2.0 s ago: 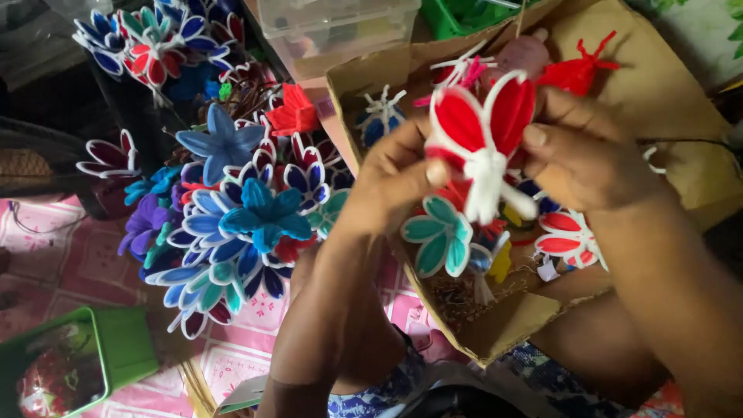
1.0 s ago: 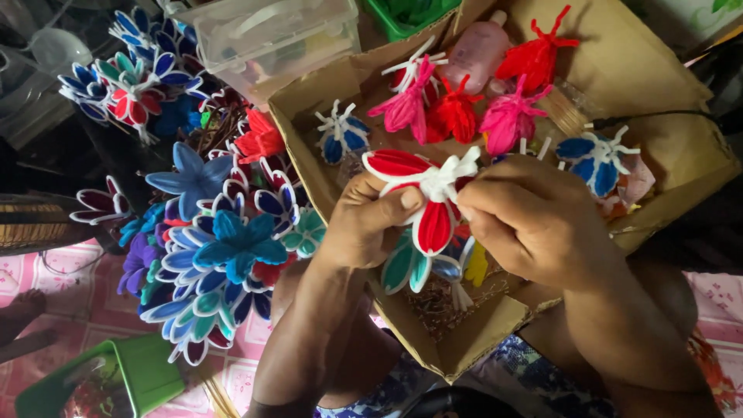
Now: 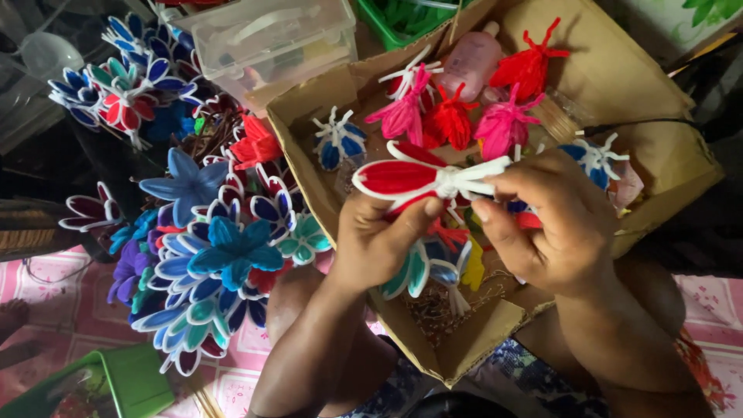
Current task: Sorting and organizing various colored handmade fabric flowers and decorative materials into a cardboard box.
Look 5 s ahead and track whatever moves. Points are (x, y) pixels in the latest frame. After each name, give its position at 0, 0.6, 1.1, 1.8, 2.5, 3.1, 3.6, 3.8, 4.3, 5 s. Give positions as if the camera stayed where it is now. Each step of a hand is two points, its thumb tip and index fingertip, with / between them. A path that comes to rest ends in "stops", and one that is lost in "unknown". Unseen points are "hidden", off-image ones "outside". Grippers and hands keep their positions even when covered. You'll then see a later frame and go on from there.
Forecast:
red flower with white trim: (432, 180) (427, 189) (431, 215) (443, 217) (445, 208) (441, 207) (445, 208) (443, 211) (446, 205) (423, 193)
left hand: (436, 204)/(444, 198) (429, 222)/(441, 203) (426, 254)/(440, 232) (437, 256)/(453, 238) (429, 237)/(442, 218) (432, 237)/(444, 221) (441, 240)/(456, 223) (444, 243)/(459, 228) (449, 240)/(462, 222) (428, 226)/(437, 203)
right hand: (482, 197)/(494, 177) (510, 197)/(524, 157) (490, 231)/(490, 231) (494, 231)/(489, 190) (491, 228)/(479, 223) (482, 242)/(473, 227) (471, 263)/(478, 219) (478, 247)/(476, 226) (477, 239)/(473, 212) (460, 305)/(501, 175)

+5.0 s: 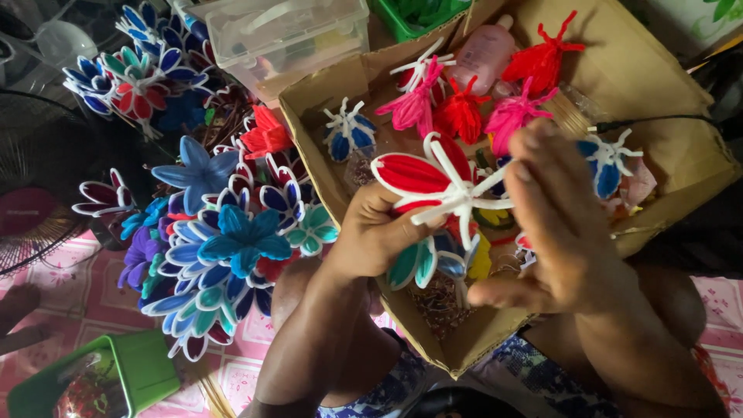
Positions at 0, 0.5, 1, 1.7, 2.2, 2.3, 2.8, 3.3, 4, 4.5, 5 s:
red flower with white trim: (439, 186) (450, 198) (549, 143) (649, 105) (560, 97) (482, 111) (327, 116) (329, 125) stops
red flower with white trim: hidden hidden (455, 183) (455, 183) (455, 183) (455, 183) (455, 183) (455, 183) (455, 183) (457, 184) (482, 105)
left hand: (439, 221)/(449, 198) (452, 237)/(467, 216) (357, 153)/(360, 140) (337, 119)/(349, 114) (263, 98)/(249, 75) (231, 133)/(234, 118) (213, 146)/(209, 125) (250, 154)/(256, 132) (242, 146)/(240, 124) (256, 150)/(250, 122) (369, 192)/(373, 134)
right hand: (470, 301)/(516, 171) (498, 227)/(493, 196) (605, 181)/(619, 156) (714, 143)/(712, 117) (622, 96)/(637, 78) (530, 97)/(525, 103) (344, 99)/(358, 96) (412, 98)/(406, 63) (443, 161)/(439, 135) (470, 189)/(474, 181) (513, 127)/(522, 105)

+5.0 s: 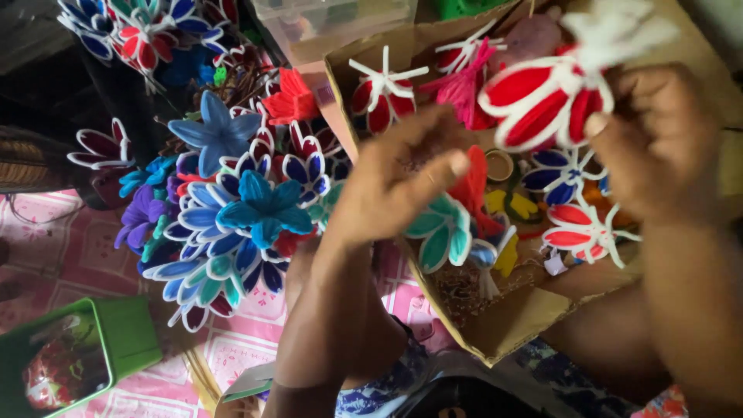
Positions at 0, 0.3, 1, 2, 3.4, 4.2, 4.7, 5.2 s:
red flower with white trim: (557, 91) (490, 126) (460, 129) (479, 141) (485, 195) (478, 176) (498, 191) (495, 185)
left hand: (459, 165)/(451, 105) (465, 159)/(477, 134) (459, 146)/(466, 157) (466, 147)/(473, 160) (484, 204)/(498, 202) (471, 185)/(483, 183) (505, 207)/(506, 216) (492, 192)/(500, 195)
right hand: (596, 115)/(608, 93) (519, 167)/(514, 117) (491, 192)/(483, 171) (555, 157)/(544, 126) (577, 212)/(567, 212) (516, 218)/(532, 224) (532, 193)/(528, 196) (557, 216)/(554, 197)

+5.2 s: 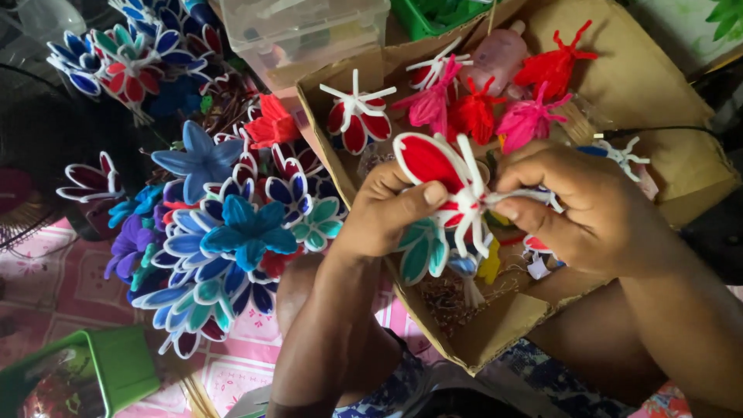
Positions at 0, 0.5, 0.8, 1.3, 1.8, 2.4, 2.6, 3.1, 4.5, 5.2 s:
red flower with white trim: (449, 186) (542, 41) (513, 47) (512, 62) stops
solid coral-red flower: (430, 198) (430, 198) (430, 198) (430, 198) (444, 151) (438, 153) (449, 152) (467, 171) (445, 157) (433, 153)
left hand: (443, 192)/(453, 195) (350, 129)/(367, 110) (352, 127)/(360, 105) (366, 128)/(371, 106) (431, 169)/(408, 105) (434, 165)/(440, 170) (438, 156)/(443, 179) (442, 160)/(457, 172) (433, 155)/(442, 154) (425, 153)/(440, 149)
right hand: (504, 211)/(502, 193) (594, 13)/(595, 6) (532, 18)/(528, 34) (498, 149)/(456, 117) (485, 138)/(476, 132) (505, 112)/(499, 76) (534, 176)/(537, 143) (499, 194)/(498, 198) (472, 173)/(474, 167) (481, 180)/(504, 175)

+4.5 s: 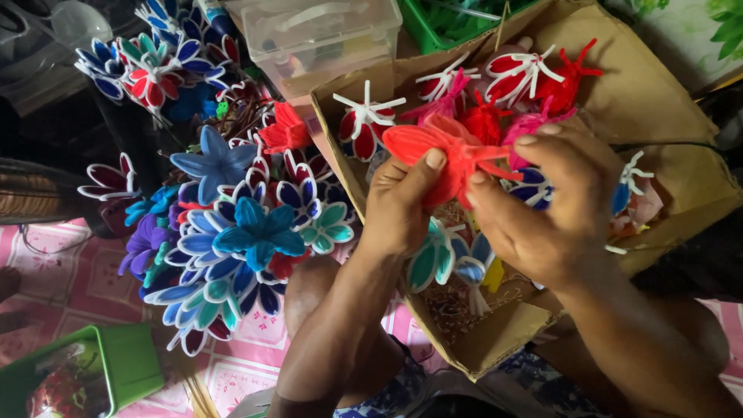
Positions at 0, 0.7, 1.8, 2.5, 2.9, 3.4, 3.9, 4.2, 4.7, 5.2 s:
solid coral-red flower: (447, 157) (435, 152) (449, 181) (448, 192) (443, 192) (433, 185) (438, 177) (435, 172) (468, 160) (426, 173)
left hand: (437, 158)/(445, 157) (429, 156)/(444, 153) (446, 183)/(455, 190) (454, 200)/(449, 222) (443, 203)/(424, 227) (432, 189)/(424, 211) (430, 181)/(430, 197) (424, 178)/(427, 194) (369, 138)/(380, 126) (391, 153)/(399, 139)
right hand: (474, 175)/(475, 169) (482, 182)/(504, 177) (472, 241)/(471, 197) (494, 201)/(484, 188) (507, 200)/(501, 194) (504, 227)/(499, 205) (504, 234)/(517, 205) (486, 227)/(495, 204) (499, 143)/(498, 145) (479, 198)/(475, 164)

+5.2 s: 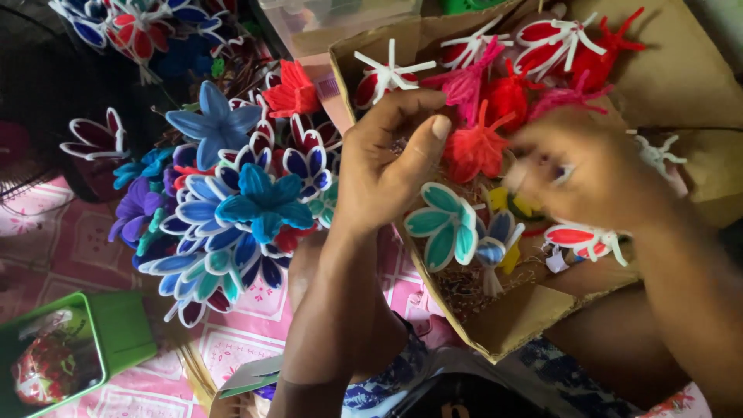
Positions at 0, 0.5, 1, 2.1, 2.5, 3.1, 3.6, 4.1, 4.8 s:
teal flower with white trim: (443, 225) (521, 171) (525, 168) (526, 172) (530, 168) (523, 138) (524, 155) (511, 170) (514, 171)
left hand: (441, 123)/(445, 108) (515, 240)/(514, 185) (506, 198)/(515, 193) (503, 172)/(496, 192) (496, 165)/(501, 159) (508, 166)/(519, 145) (515, 175)/(530, 168) (494, 177)/(502, 181) (504, 185)/(521, 173)
right hand: (514, 179)/(512, 142) (534, 133)/(527, 143) (619, 149)/(603, 115) (607, 160)/(624, 83) (567, 213)/(556, 197) (513, 169)/(510, 175) (588, 146)/(582, 142) (582, 184)/(573, 168) (561, 164)/(560, 155)

